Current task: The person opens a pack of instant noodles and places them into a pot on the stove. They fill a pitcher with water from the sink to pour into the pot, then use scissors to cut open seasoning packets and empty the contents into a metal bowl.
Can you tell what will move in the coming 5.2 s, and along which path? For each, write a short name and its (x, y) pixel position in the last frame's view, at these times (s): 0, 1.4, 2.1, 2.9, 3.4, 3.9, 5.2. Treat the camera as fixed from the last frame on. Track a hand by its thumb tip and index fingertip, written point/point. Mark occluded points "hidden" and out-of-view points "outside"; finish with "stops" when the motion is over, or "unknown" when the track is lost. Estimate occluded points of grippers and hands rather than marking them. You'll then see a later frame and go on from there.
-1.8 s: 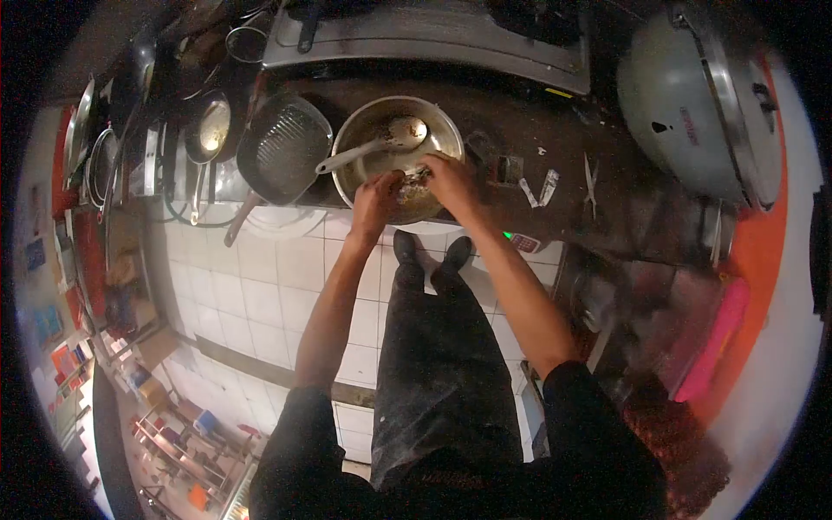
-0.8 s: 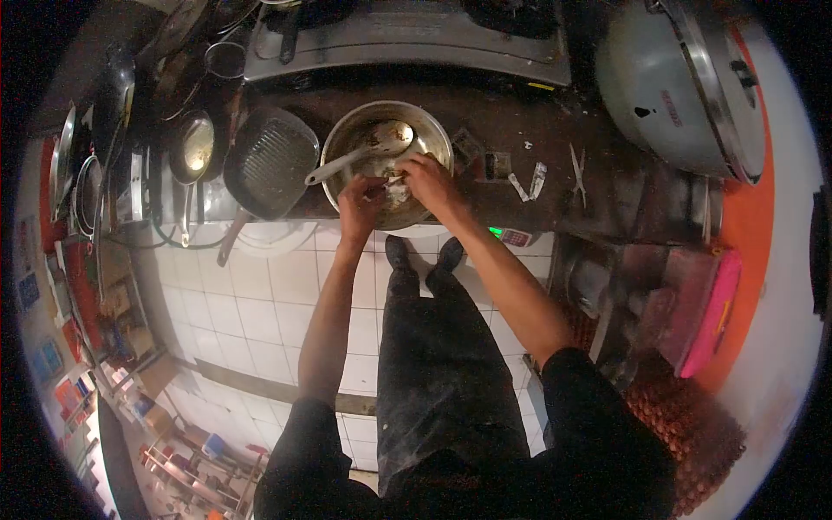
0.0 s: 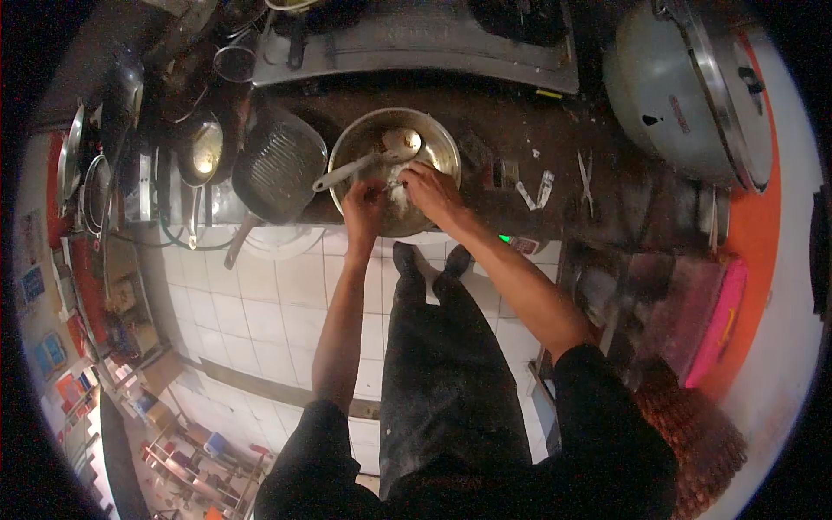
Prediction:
metal scissors with dark handles: (586, 188) (586, 188) (596, 213) (576, 221) (579, 223) (563, 205) (591, 198)
silver powder seasoning packet: (394, 181) (531, 181) (545, 189) stops
clear oil and sauce packet: (503, 173) (503, 173) (523, 171) (537, 176) (546, 183) (543, 188) (392, 180)
left hand: (379, 197)/(380, 188) (488, 218)/(493, 207) (516, 170)/(520, 167) (541, 179)/(539, 163) (550, 189)/(551, 172) (545, 191)/(545, 174) (387, 185)/(394, 177)
right hand: (414, 185)/(403, 176) (538, 187)/(541, 185) (587, 230)/(598, 214) (588, 268)/(598, 228) (588, 268)/(601, 230) (579, 248)/(587, 211) (407, 181)/(400, 174)

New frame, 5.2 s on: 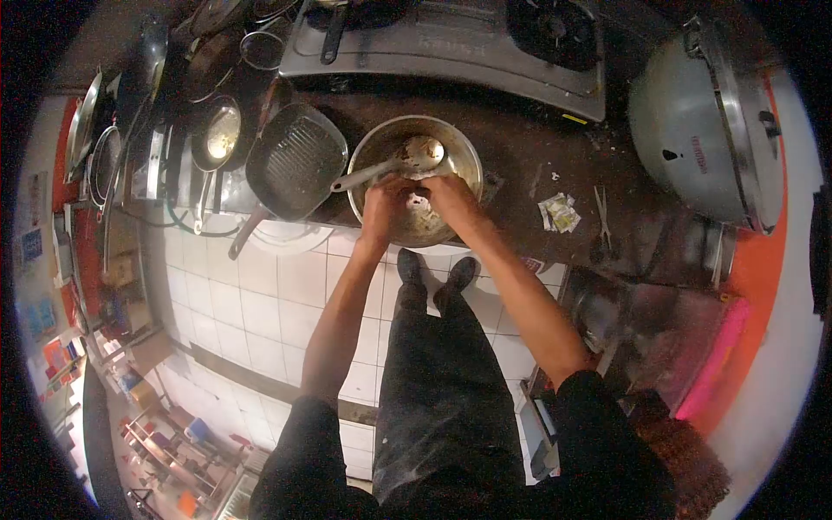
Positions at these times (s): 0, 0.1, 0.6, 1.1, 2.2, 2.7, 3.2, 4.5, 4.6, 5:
metal scissors with dark handles: (605, 225) (605, 225) (605, 225) (605, 225) (613, 223) (621, 223) (632, 253) (594, 248) stops
clear oil and sauce packet: (416, 190) (416, 189) (416, 194) (411, 202) (564, 204) stops
clear oil and sauce packet: (491, 187) (491, 187) (491, 187) (491, 187) (502, 189) (578, 228) (560, 223) (545, 199) (540, 197) (536, 196)
left hand: (409, 194)/(417, 186) (408, 192)/(417, 186) (412, 197)/(416, 193) (409, 213)/(413, 202) (507, 202)/(512, 181) (576, 248)/(575, 219) (563, 235)/(566, 215) (550, 210)/(559, 211) (547, 210)/(556, 210) (543, 209)/(552, 206)
right hand: (429, 191)/(422, 184) (429, 191)/(421, 185) (430, 198)/(424, 192) (425, 207)/(422, 202) (603, 247)/(615, 232) (609, 247)/(619, 234) (607, 263)/(617, 252) (589, 292)/(608, 248) stops

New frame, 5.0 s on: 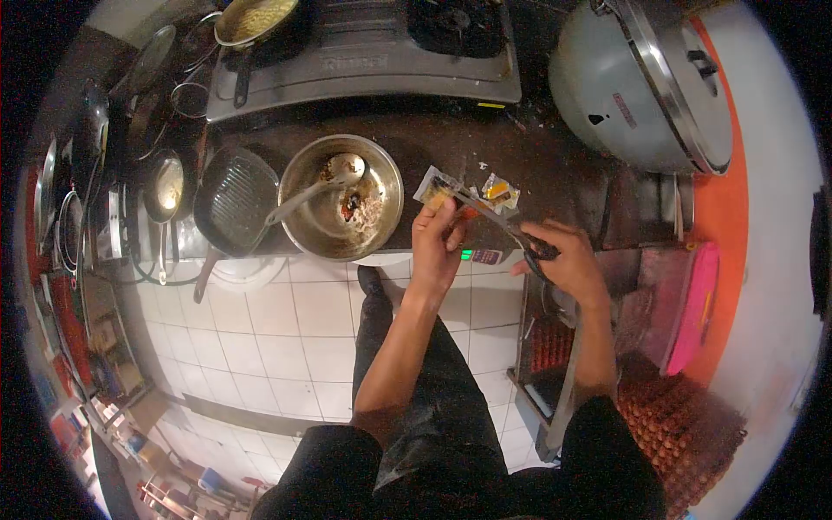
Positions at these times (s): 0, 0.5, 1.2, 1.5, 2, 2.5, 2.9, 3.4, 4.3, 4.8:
metal scissors with dark handles: (504, 225) (498, 224) (490, 215) (500, 197) (507, 191) (507, 191) (507, 191) (507, 191) (510, 196) (553, 192)
clear oil and sauce packet: (439, 190) (440, 197) (457, 213) (426, 212) (337, 211) (339, 203) (341, 202) (346, 205) (420, 217) (484, 201)
left hand: (446, 201)/(456, 197) (450, 202)/(459, 204) (465, 216)/(470, 227) (433, 217)/(445, 219) (341, 214)/(335, 210) (331, 220)/(333, 218) (333, 212)/(336, 206) (342, 209)/(341, 200) (409, 212)/(414, 216) (479, 205)/(474, 203)
right hand: (516, 269)/(527, 226) (510, 268)/(521, 220) (504, 260)/(511, 213) (502, 245)/(510, 200) (425, 203)/(429, 176) (358, 205)/(351, 197) (353, 200)/(349, 200) (355, 202)/(347, 199) (514, 221)/(532, 195) (548, 210)/(577, 194)

